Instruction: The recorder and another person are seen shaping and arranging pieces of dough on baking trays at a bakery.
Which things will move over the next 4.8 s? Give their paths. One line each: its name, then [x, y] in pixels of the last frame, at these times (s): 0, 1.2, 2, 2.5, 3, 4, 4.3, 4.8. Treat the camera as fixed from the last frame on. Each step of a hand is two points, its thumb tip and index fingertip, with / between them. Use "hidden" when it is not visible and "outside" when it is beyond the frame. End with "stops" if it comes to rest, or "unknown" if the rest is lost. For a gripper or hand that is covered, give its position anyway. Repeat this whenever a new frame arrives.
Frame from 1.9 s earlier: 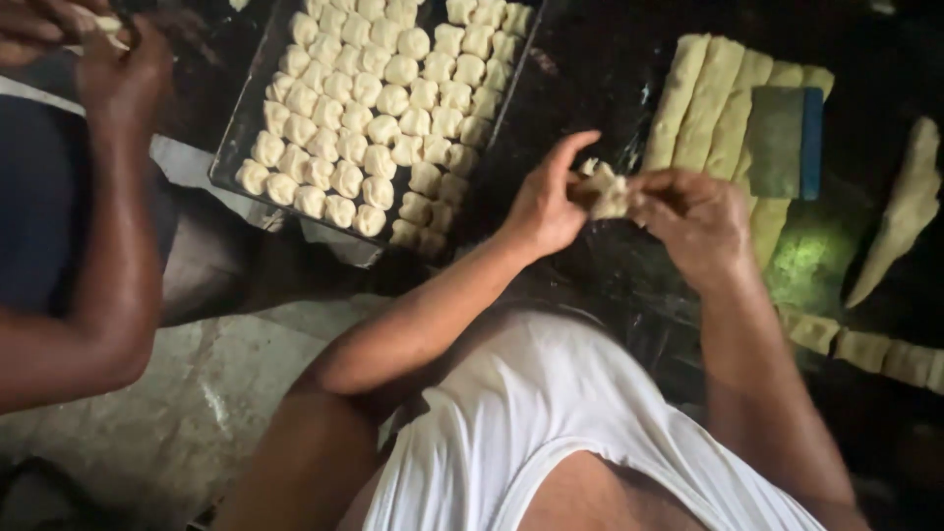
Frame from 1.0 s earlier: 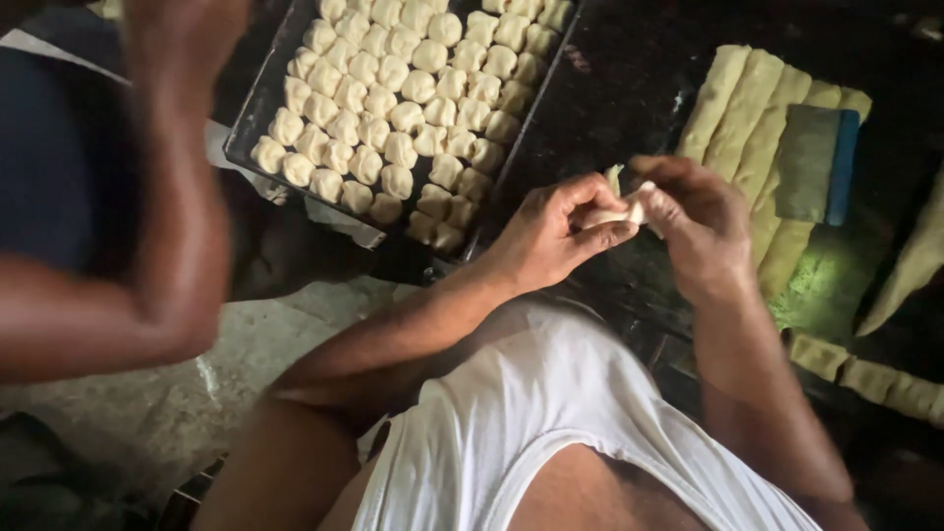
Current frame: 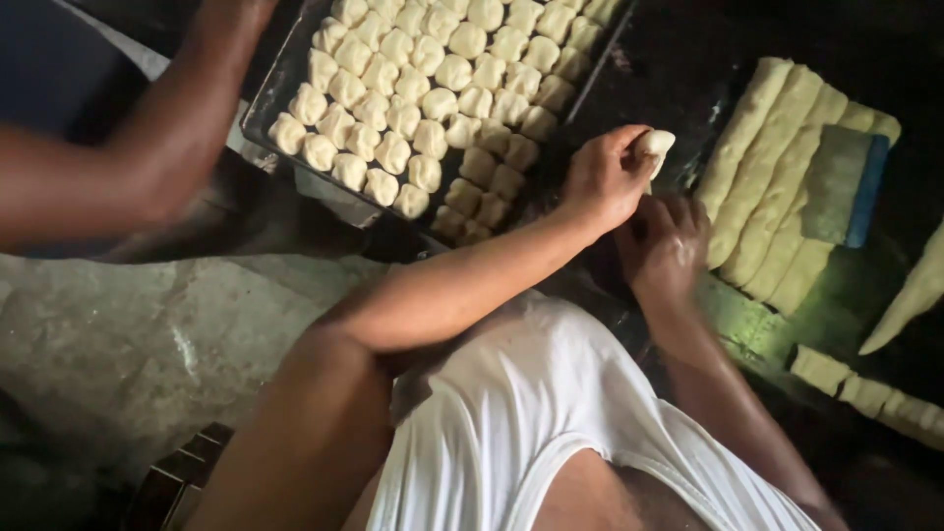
small dough piece: [655, 146] [536, 144] hidden hidden hidden hidden hidden hidden
small dough piece: [819, 370] [819, 370] [819, 370] [819, 370] [623, 312] [625, 248] [593, 214] [631, 166]
left hand: [657, 158]/[651, 140] [507, 184]/[495, 133] [454, 176]/[452, 157] [533, 196]/[537, 184] [606, 295]/[624, 267] [612, 271]/[618, 217] [597, 237]/[609, 217] [639, 178]/[635, 147]
right hand: [623, 222]/[638, 203] [560, 125]/[557, 120] outside [805, 300]/[804, 304] [639, 309]/[661, 280] [634, 251]/[649, 236] [577, 273]/[608, 222] [610, 217]/[618, 192]

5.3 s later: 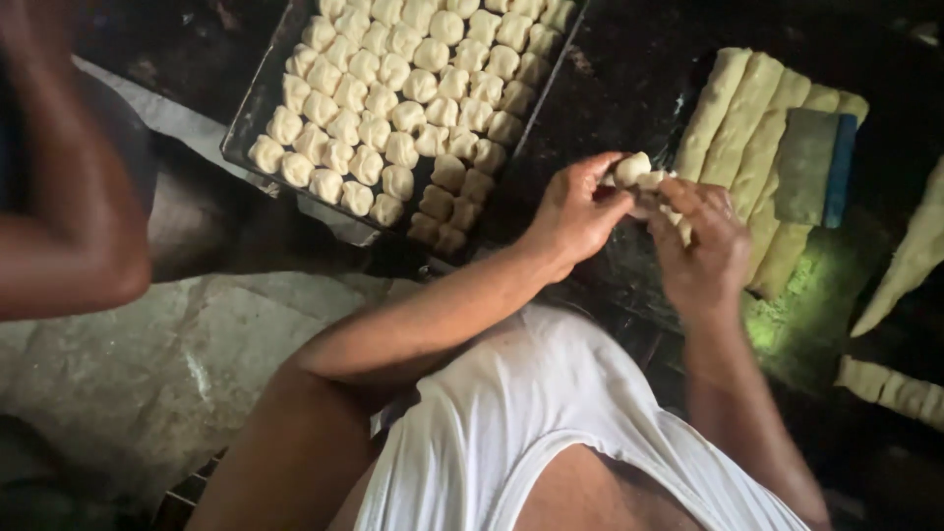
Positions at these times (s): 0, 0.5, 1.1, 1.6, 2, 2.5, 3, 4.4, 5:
small dough piece: [634, 173] [581, 203] hidden hidden hidden hidden hidden hidden hidden
small dough piece: [864, 379] [864, 379] [864, 379] [864, 379] [864, 379] [564, 232] [569, 222] [612, 233] [606, 214]
left hand: [634, 197]/[638, 168] [579, 219]/[562, 202] [462, 210]/[461, 194] [513, 228]/[520, 220] [586, 282]/[593, 274] [564, 244]/[573, 238] [571, 252]/[582, 225] [614, 250]/[626, 237] [602, 226]/[609, 203]
right hand: [652, 221]/[657, 190] [589, 206]/[572, 177] outside [815, 249]/[816, 243] [824, 391]/[842, 389] [610, 211]/[615, 193] [585, 226]/[592, 210] [616, 274]/[624, 258] [805, 332]/[804, 328]

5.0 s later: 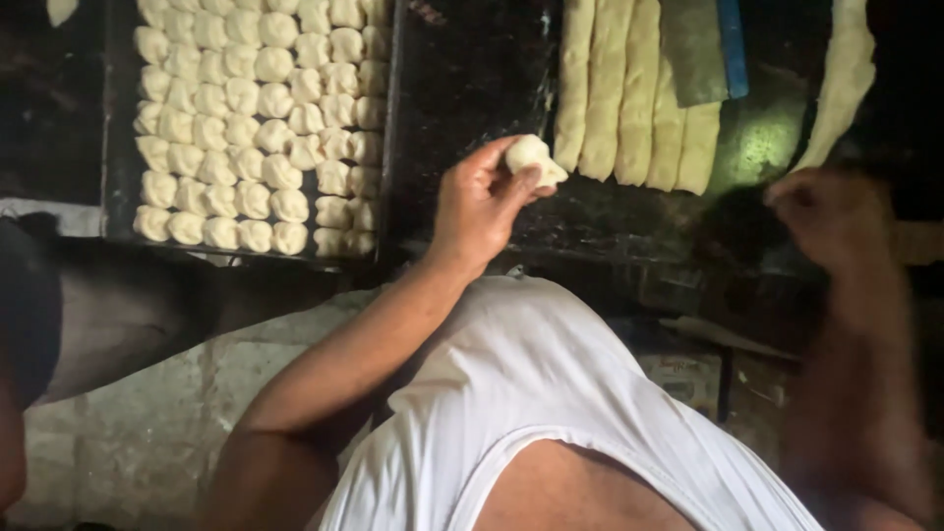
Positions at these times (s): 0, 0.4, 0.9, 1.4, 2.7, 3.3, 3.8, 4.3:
small dough piece: [533, 159] [564, 156] [571, 183] [569, 179] hidden hidden hidden hidden
left hand: [538, 171]/[538, 145] [551, 179]/[558, 159] [538, 198]/[539, 179] [475, 227]/[444, 174] [263, 338]/[246, 330] [374, 395]/[372, 401] [369, 359]/[368, 363] [379, 378]/[380, 382]
right hand: [783, 195]/[781, 192] [585, 201]/[577, 172] [549, 210]/[544, 201] [537, 202]/[529, 192] outside outside [233, 52]/outside [227, 175]/[193, 125]

